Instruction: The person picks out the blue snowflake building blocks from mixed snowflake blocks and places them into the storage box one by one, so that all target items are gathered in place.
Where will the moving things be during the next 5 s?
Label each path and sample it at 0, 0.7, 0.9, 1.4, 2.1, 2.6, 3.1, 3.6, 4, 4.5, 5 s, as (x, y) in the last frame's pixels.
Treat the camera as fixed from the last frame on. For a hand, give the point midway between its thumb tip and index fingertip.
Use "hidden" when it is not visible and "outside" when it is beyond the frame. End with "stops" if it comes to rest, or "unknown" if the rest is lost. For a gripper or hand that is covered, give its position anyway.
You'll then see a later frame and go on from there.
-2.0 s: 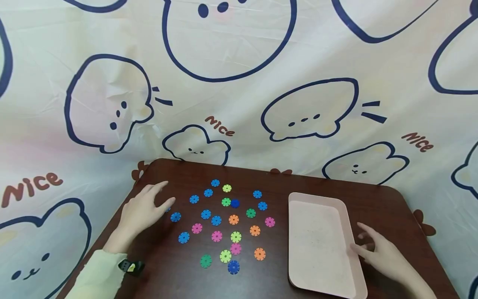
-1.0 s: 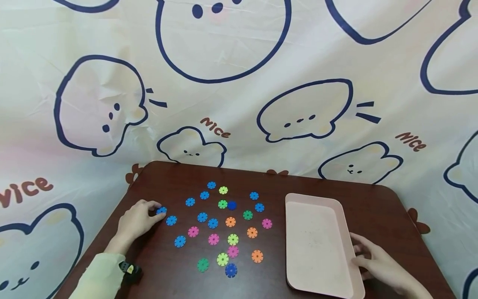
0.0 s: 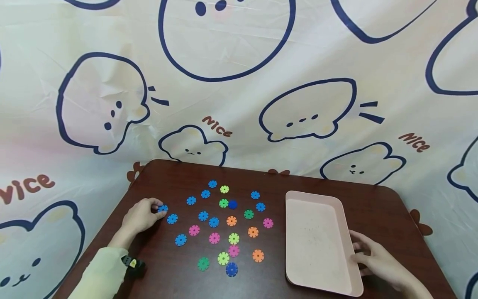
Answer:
blue snowflake block: (163, 208) (165, 206) (171, 202) (203, 201) (260, 217) (287, 239) (298, 255) (298, 258) stops
left hand: (158, 210) (161, 206) (167, 203) (200, 201) (257, 218) (284, 239) (296, 256) (296, 259) (300, 250) (284, 216) (259, 202)

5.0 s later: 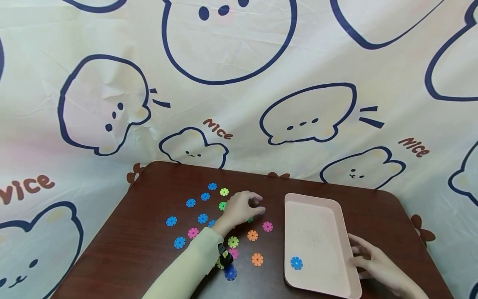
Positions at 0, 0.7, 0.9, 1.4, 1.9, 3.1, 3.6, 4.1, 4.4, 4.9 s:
blue snowflake block: (261, 210) (260, 209) (260, 209) (262, 209) (268, 211) (298, 244) (298, 247) stops
left hand: (259, 205) (257, 210) (257, 210) (259, 209) (265, 211) (295, 245) (295, 246) (298, 238) (293, 222) (269, 196)

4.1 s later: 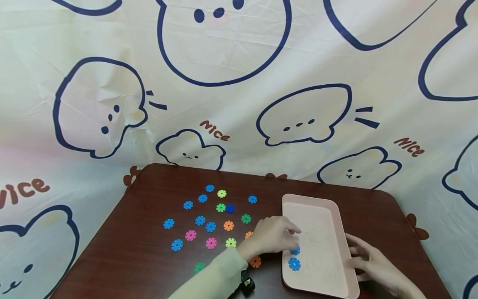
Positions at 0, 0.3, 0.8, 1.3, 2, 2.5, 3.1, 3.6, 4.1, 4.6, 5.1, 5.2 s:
blue snowflake block: (252, 199) (252, 199) (252, 199) (252, 199) (253, 199) (256, 201) (280, 209) (294, 227) (294, 232) (294, 234) stops
left hand: (295, 239) (291, 223) (266, 197) (249, 196) (250, 200) (255, 201) (278, 209) (291, 227) (292, 232) (294, 234) (290, 225) (285, 225)

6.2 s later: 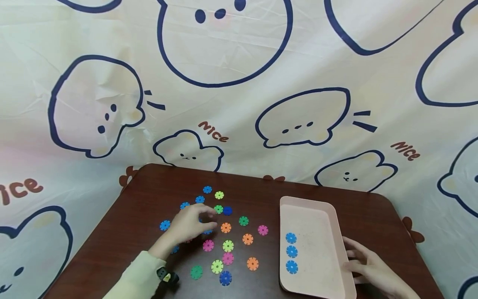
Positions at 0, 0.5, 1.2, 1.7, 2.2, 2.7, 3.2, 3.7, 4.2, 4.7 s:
blue snowflake block: (208, 231) (208, 228) (210, 229) (211, 229) (235, 221) (268, 219) (285, 217) (290, 221) stops
left hand: (212, 219) (206, 230) (208, 230) (211, 230) (232, 222) (266, 219) (283, 217) (288, 222) stops

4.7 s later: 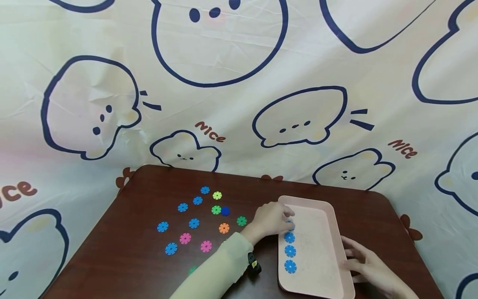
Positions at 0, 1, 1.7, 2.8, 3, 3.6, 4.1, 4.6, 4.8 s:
left hand: (290, 220) (257, 223) (207, 221) (191, 223) stops

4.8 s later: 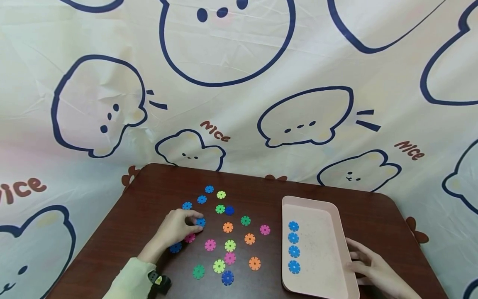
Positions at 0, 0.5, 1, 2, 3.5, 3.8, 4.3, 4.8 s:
blue snowflake block: (201, 222) (216, 217) (249, 211) (294, 212) stops
left hand: (198, 223) (214, 218) (247, 211) (291, 212) (282, 208) (261, 210) (224, 219) (192, 231)

